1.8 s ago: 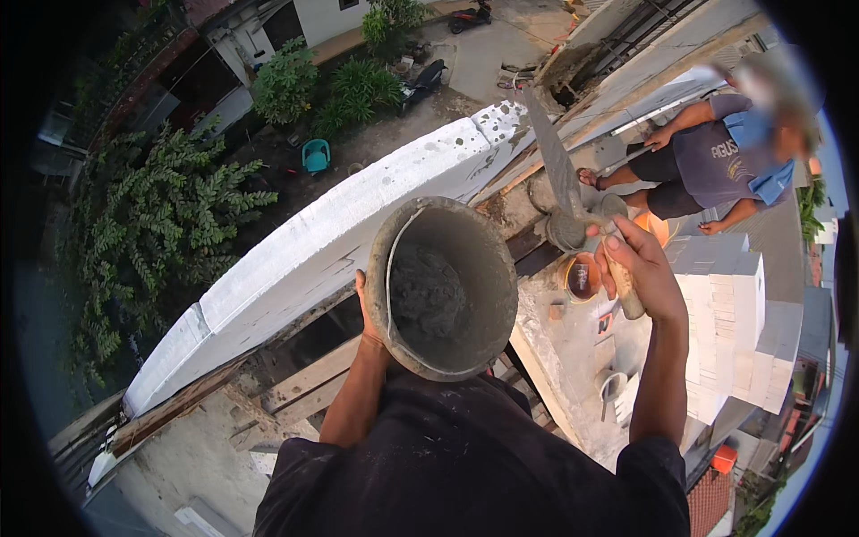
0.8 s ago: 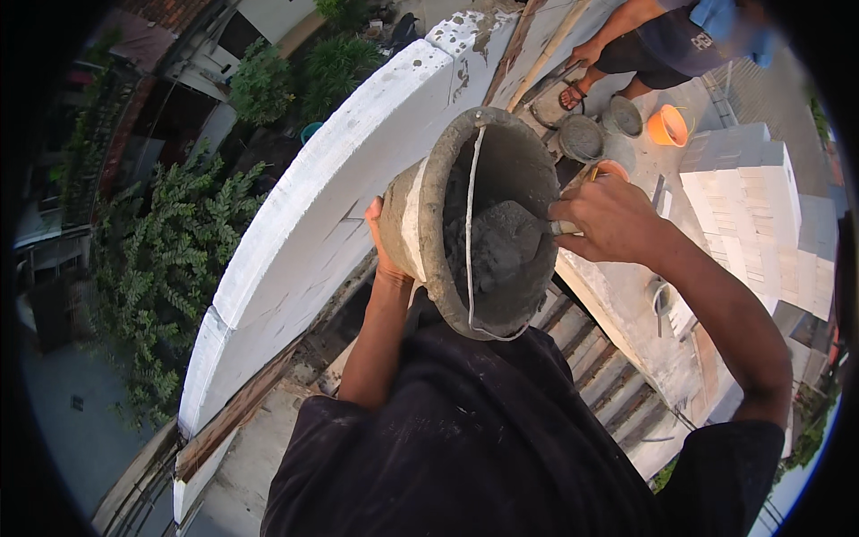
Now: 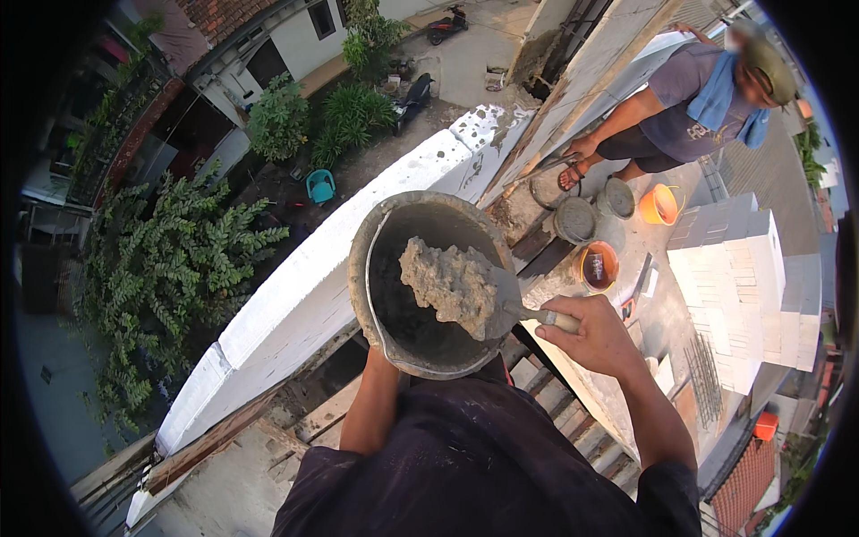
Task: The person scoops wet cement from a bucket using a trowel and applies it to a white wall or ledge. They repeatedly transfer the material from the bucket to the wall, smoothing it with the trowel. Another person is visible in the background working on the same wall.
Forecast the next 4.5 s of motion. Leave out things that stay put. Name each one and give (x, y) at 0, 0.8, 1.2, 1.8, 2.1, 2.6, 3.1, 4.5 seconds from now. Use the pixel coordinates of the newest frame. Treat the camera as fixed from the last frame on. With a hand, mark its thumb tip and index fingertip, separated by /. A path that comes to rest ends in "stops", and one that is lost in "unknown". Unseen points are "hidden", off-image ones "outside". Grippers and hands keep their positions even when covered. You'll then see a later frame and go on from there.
steel trowel with wooden handle: (499, 303) (551, 222) (503, 254) (495, 331) (505, 299) (557, 108) (528, 227) (487, 338)
grey cement bucket with wire handle: (435, 285) (453, 292) (465, 287) (462, 287) (454, 282) (447, 279) (463, 283) (452, 292)
left hand: (376, 279)/(407, 261) (380, 281)/(419, 261) (378, 262)/(426, 246) (366, 259)/(414, 245) (383, 271)/(425, 256) (381, 265)/(421, 240) (377, 262)/(418, 244) (356, 272)/(398, 253)
right hand: (544, 333)/(545, 312) (598, 266)/(599, 266) (559, 285)/(557, 273) (527, 354)/(533, 337) (552, 327)/(558, 309) (567, 130)/(552, 142) (579, 264)/(582, 241) (521, 359)/(527, 340)

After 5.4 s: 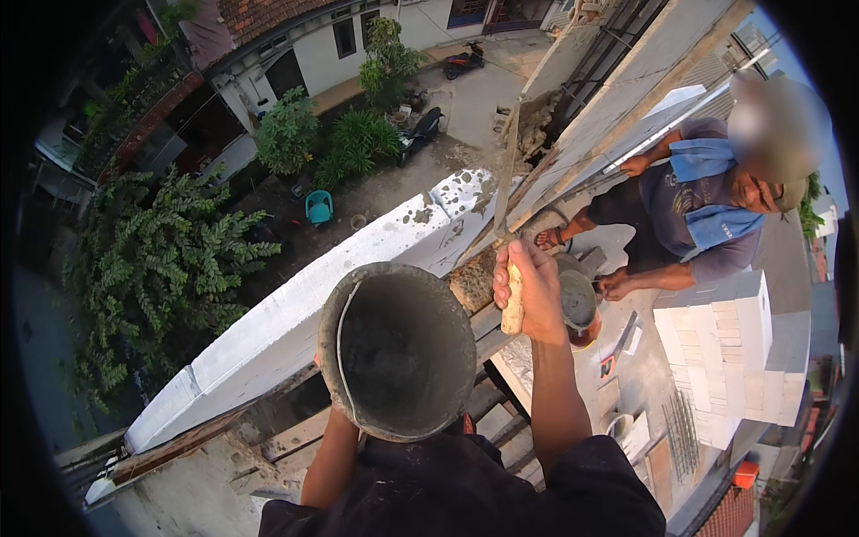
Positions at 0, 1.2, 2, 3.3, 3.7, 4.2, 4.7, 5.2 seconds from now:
steel trowel with wooden handle: (505, 215) (446, 387) (451, 369) (432, 387) (439, 359) (475, 380) (462, 389) (447, 392)
grey cement bucket with wire handle: (397, 352) (422, 345) (402, 349) (390, 342) (411, 347) (419, 329) (437, 351) (433, 348)
left hand: (331, 342)/(372, 330) (330, 298)/(376, 286) (330, 331)/(369, 317) (358, 333)/(382, 303) (331, 306)/(384, 292) (338, 286)/(384, 275) (356, 285)/(399, 276) (339, 295)/(392, 282)
right hand: (513, 242)/(501, 260) (482, 411)/(489, 394) (491, 398)/(498, 376) (486, 406)/(485, 393) (497, 396)/(499, 379) (517, 404)/(516, 388) (505, 419)/(509, 398) (475, 424)/(479, 408)

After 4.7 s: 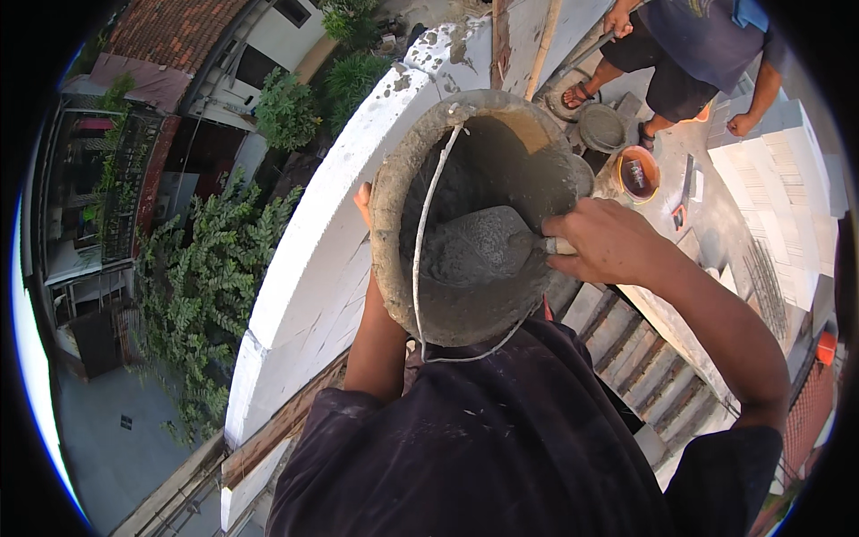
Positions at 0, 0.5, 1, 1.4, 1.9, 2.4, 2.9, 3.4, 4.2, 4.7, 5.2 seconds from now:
steel trowel with wooden handle: (503, 243) (489, 251) (520, 217) (468, 141) (513, 123) (541, 245) (523, 173) (556, 264) (495, 112) (517, 111) (457, 22)
grey cement bucket with wire handle: (472, 217) (464, 214) (458, 204) (446, 245) (460, 228) (479, 217) (481, 225) (474, 228) (451, 228) (466, 222) (441, 248)
left hand: (361, 181)/(404, 158) (348, 197)/(397, 165) (389, 213)/(423, 192) (384, 251)/(413, 224) (386, 249)/(412, 215) (403, 221)/(440, 197) (406, 222)/(449, 208) (381, 212)/(432, 184) (369, 240)/(400, 206) (394, 238)/(421, 208) (371, 279)/(395, 249)
right hand: (562, 264)/(561, 239) (530, 278)/(531, 260) (574, 254)/(577, 235) (521, 173)/(521, 172) (574, 164)/(561, 166) (582, 261)/(546, 240) (546, 195)/(521, 167) (555, 284)/(544, 255) (554, 146)/(539, 140) (560, 142)/(532, 159) (462, 2)/(442, 12)

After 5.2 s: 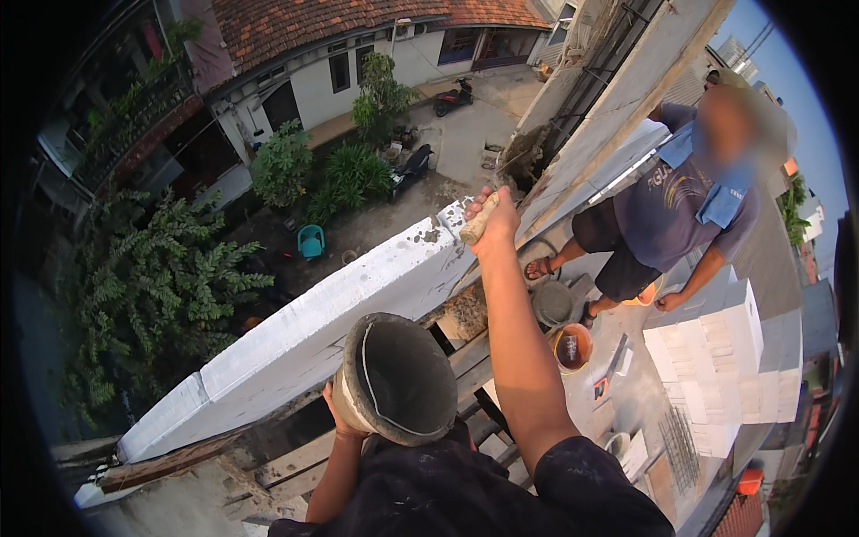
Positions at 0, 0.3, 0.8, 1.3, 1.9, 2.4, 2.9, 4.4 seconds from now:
steel trowel with wooden handle: (491, 204) (485, 196) (499, 226) (508, 318) (474, 352) (597, 391) (694, 426) (505, 437)
grey cement bucket with wire handle: (396, 379) (393, 375) (397, 375) (412, 377) (483, 379) (549, 399) (654, 409) (662, 413)
left hand: (326, 382)/(355, 365) (326, 383)/(352, 364) (329, 381)/(357, 363) (345, 375)/(377, 358) (405, 348)/(440, 348) (430, 375)/(416, 373) (379, 398)/(368, 394) (364, 406)/(360, 407)
right hand: (504, 188)/(485, 191) (499, 190)/(478, 193) (509, 212)/(490, 213) (497, 319)/(499, 323) (470, 414)/(483, 404) (574, 407)/(580, 407) (683, 417)/(684, 422) (496, 452)/(496, 461)

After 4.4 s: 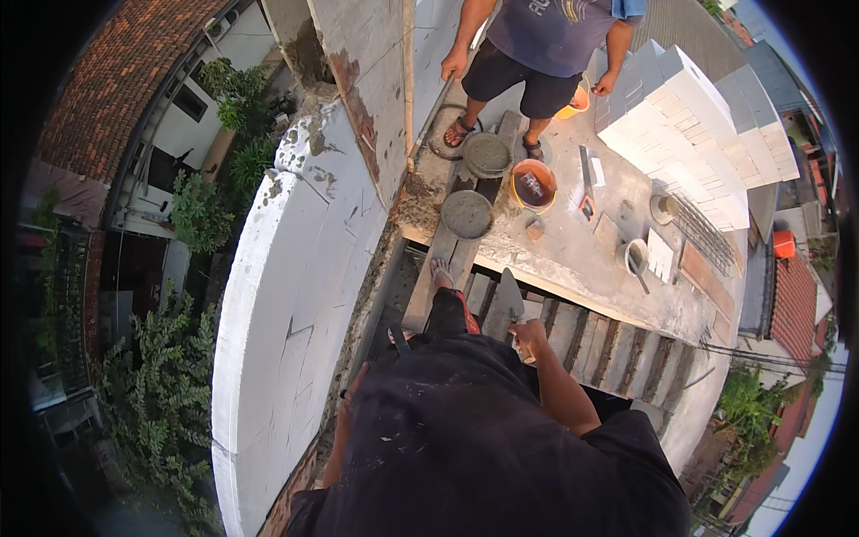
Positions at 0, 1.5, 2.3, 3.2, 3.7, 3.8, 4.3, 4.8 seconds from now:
steel trowel with wooden handle: (509, 309) (481, 206) (366, 229) (373, 249) (357, 290) (364, 282) (427, 302) (417, 323)
grey cement bucket with wire handle: (467, 215) (467, 221) (425, 305) (391, 302) (418, 320) (423, 315) (431, 312) (395, 317)
left hand: (367, 360)/(370, 362) (394, 412)/(397, 423) (387, 266)/(419, 243) (299, 328)/(325, 286) (317, 323)/(355, 287) (322, 320)/(363, 284) (344, 317)/(385, 285) (318, 340)/(350, 306)
right hand: (509, 328)/(515, 336) (474, 218)/(474, 223) (419, 324)/(412, 322) (473, 239)/(486, 171) (425, 271)/(409, 260) (436, 265)/(420, 250) (468, 318)/(483, 282) (462, 329)/(474, 303)

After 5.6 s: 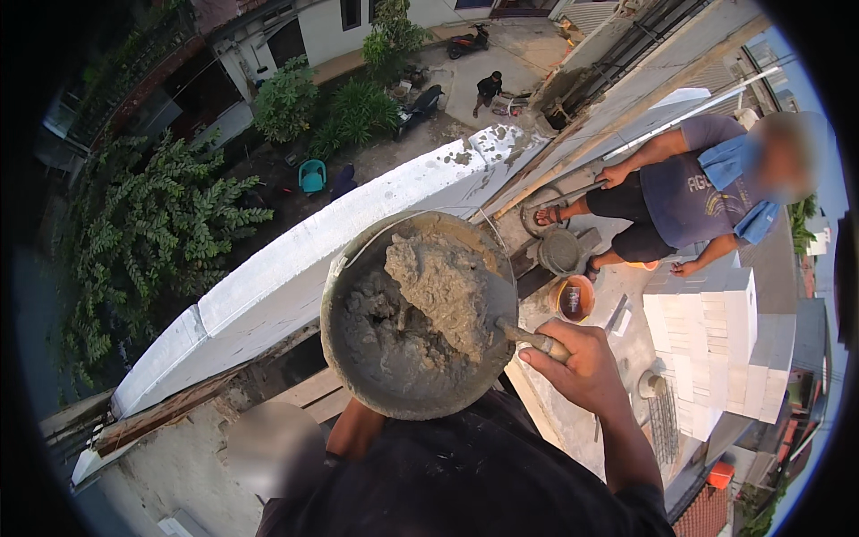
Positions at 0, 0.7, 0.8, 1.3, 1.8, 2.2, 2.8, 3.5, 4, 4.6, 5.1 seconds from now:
steel trowel with wooden handle: (490, 315) (554, 209) (526, 265) (481, 343) (474, 360) (477, 334) (553, 140) (538, 312) (490, 285) (472, 299) (547, 139)
left hand: (378, 293)/(422, 283) (374, 295)/(413, 281) (365, 291)/(406, 273) unknown
right hand: (526, 353)/(539, 340) (589, 236)/(587, 254) (593, 288)/(610, 278) (514, 364)/(529, 343) (514, 382)/(535, 365) (516, 361)/(530, 344) (560, 160)/(539, 175) (576, 359)/(579, 334) (524, 305)/(533, 286) (512, 324)/(519, 301) (559, 162)/(540, 176)

